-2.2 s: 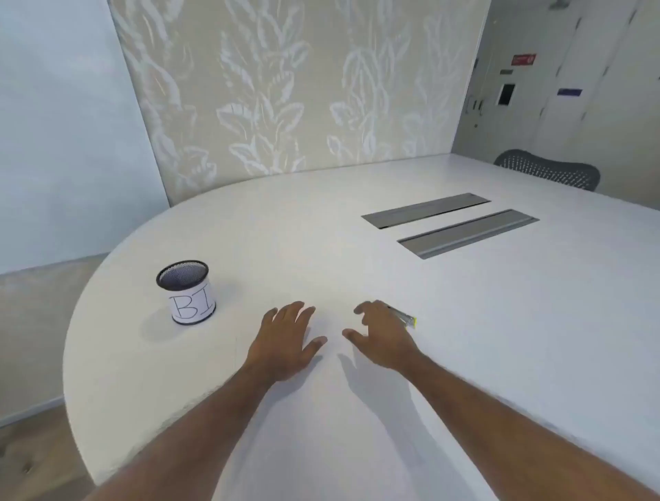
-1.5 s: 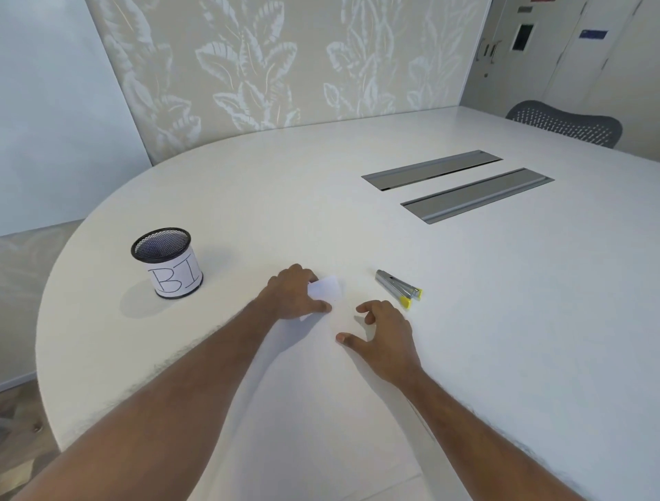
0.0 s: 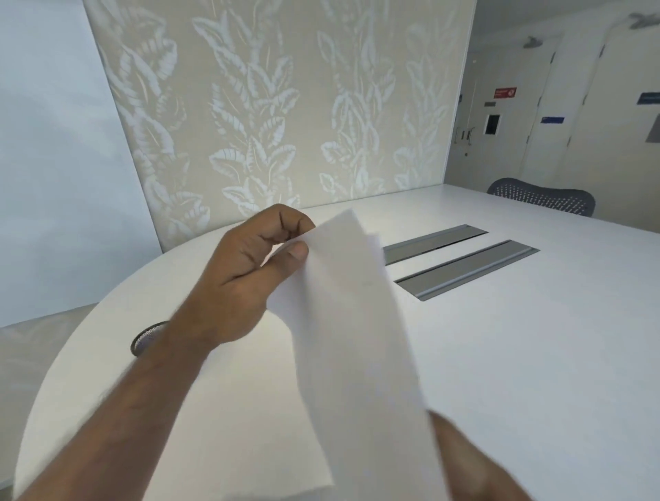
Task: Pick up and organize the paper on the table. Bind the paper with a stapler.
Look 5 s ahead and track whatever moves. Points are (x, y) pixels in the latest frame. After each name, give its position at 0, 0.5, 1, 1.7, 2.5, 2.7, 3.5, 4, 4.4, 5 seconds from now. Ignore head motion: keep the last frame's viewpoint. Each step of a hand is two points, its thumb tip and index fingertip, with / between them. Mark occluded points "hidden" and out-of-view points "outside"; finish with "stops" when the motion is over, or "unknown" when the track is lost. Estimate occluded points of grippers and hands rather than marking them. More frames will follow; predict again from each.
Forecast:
stack of white printed paper sheets: (366, 382) (317, 373) (357, 350) (296, 408) (323, 448) (311, 448) (306, 426) (311, 411) (310, 428) (312, 444)
small silver and yellow stapler: (395, 373) (395, 373) (395, 373) (395, 373) (395, 373) (395, 373) (390, 369) (386, 368) (359, 366) (358, 370)

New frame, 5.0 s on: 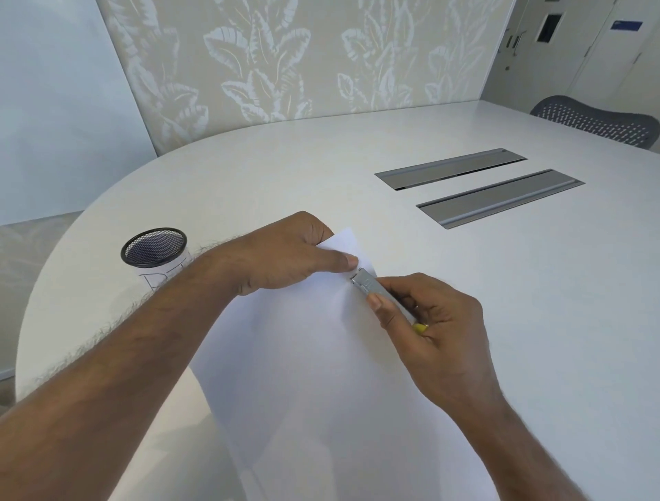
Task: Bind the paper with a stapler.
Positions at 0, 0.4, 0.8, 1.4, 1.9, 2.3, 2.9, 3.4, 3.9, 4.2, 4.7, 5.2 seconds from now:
stack of white printed paper sheets: (330, 377) (329, 387) (341, 383) (334, 389) (333, 399) (342, 394) (333, 395) (334, 396) (344, 394) (333, 400) (328, 406) (328, 404)
small silver and yellow stapler: (388, 299) (375, 312) (342, 329) (383, 313) (373, 320) (338, 339) (382, 321) (368, 321) (342, 344) (387, 320) stops
left hand: (358, 261)/(343, 276) (355, 273)/(327, 287) (355, 267)/(322, 284) (350, 271)/(345, 290) (349, 281)/(332, 301) (350, 274)/(320, 291) (350, 277)/(339, 297) (348, 276)/(325, 296) (349, 268)/(318, 289) (345, 275)/(345, 291) (348, 279)/(359, 291) (347, 275)/(363, 286)
right hand: (376, 295)/(368, 291) (362, 309)/(365, 291) (346, 325)/(345, 309) (367, 307)/(367, 293) (364, 314)/(363, 295) (343, 334)/(343, 320) (371, 313)/(371, 296) (370, 313)/(369, 293) (345, 341)/(345, 325) (378, 315)/(380, 300) (371, 314)/(369, 297) (374, 312)/(372, 298)

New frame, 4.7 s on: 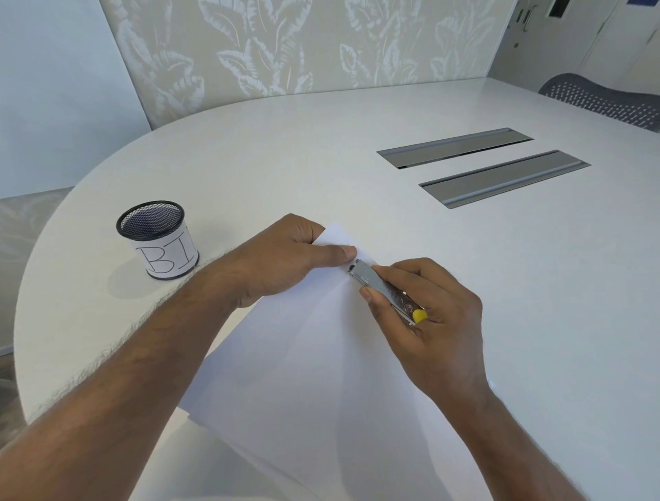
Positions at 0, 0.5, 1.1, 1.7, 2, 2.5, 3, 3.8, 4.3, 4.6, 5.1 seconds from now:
stack of white printed paper sheets: (330, 377) (329, 375) (330, 380) (330, 377) (329, 379) (332, 381) (333, 379) (337, 376) (361, 340) (418, 272) (352, 340)
small silver and yellow stapler: (388, 291) (392, 290) (393, 287) (395, 298) (392, 290) (386, 290) (410, 293) (398, 298) (445, 280) (497, 206) (406, 312)
left hand: (351, 252)/(362, 265) (351, 248)/(366, 260) (341, 281)/(343, 274) (335, 278)/(342, 274) (335, 276)/(341, 269) (341, 279)/(337, 277) (336, 279)/(343, 277) (341, 263)/(327, 277) (333, 230)/(328, 240) (340, 160)/(350, 168) (301, 255)/(316, 252)
right hand: (374, 287)/(373, 271) (378, 286)/(376, 271) (375, 278)/(372, 281) (390, 278)/(384, 287) (370, 290)/(370, 280) (377, 273)/(372, 284) (404, 265)/(396, 290) (381, 294)/(386, 288) (423, 313)/(426, 284) (475, 227)/(475, 199) (429, 341)/(423, 329)

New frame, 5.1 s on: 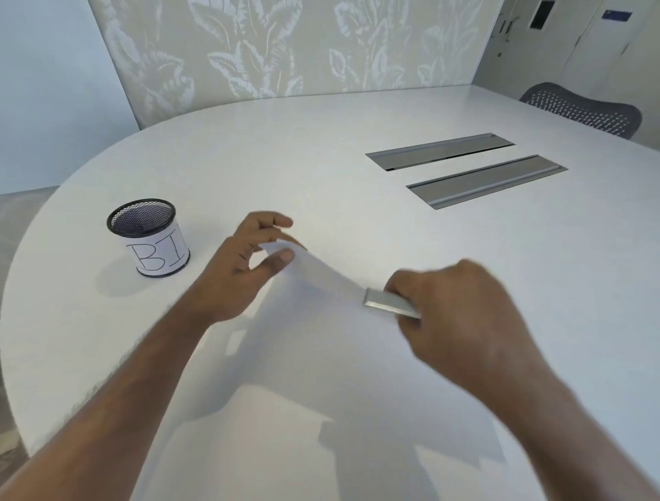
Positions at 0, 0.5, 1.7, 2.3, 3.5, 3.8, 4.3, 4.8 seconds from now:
stack of white printed paper sheets: (340, 331) (378, 331) (369, 328) (367, 326) (365, 329) (363, 323) stops
small silver and yellow stapler: (392, 304) (342, 371) (299, 337) (293, 335) (293, 334) (289, 332) stops
left hand: (292, 250)/(306, 247) (237, 302)/(255, 318) (264, 325)/(272, 333) (264, 327)/(268, 338) (266, 326)/(266, 334) (266, 325)/(263, 333) (267, 321)/(258, 333) (266, 327)/(267, 334)
right hand: (413, 331)/(407, 318) (361, 368)/(345, 359) (289, 341)/(287, 333) (280, 337)/(288, 338) (280, 336)/(291, 339) (276, 333)/(290, 336) (274, 330)/(280, 326) (274, 332)/(282, 324)

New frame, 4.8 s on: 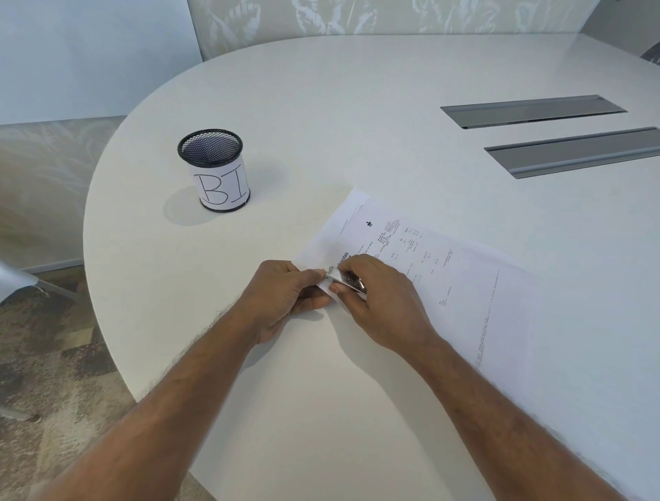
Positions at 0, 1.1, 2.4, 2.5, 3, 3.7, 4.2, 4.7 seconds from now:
stack of white printed paper sheets: (421, 287) (424, 293) (425, 298) (425, 298) (425, 299) (431, 305) stops
small silver and yellow stapler: (346, 282) (348, 280) (356, 270) (354, 270) (357, 264) (383, 274) (356, 279) (359, 289)
right hand: (333, 282)/(340, 276) (331, 279)/(340, 281) (340, 269)/(340, 269) (341, 270)/(341, 270) (343, 261)/(342, 263) (364, 261)/(361, 257) (341, 281)/(343, 273) (340, 280)/(331, 262)

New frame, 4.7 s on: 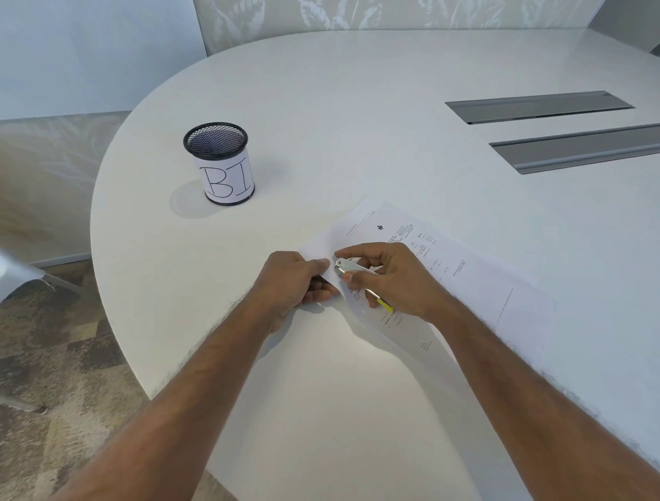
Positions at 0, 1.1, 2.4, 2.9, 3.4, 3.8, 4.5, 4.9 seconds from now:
small silver and yellow stapler: (363, 281) (367, 289) (355, 269) (360, 265) (391, 269) (440, 273) (511, 262) (519, 275)
left hand: (326, 261)/(325, 274) (326, 266)/(324, 282) (327, 268)/(322, 280) (325, 268)/(321, 281) (325, 266)/(322, 282) (309, 252)/(298, 252) (314, 256)/(308, 252) (339, 280)/(335, 260)
right hand: (343, 272)/(335, 254) (346, 279)/(342, 253) (343, 271)/(346, 251) (347, 262)/(352, 246) (374, 250)/(375, 243) (411, 273)/(419, 253) (493, 261)/(487, 249) (521, 260)/(525, 244)

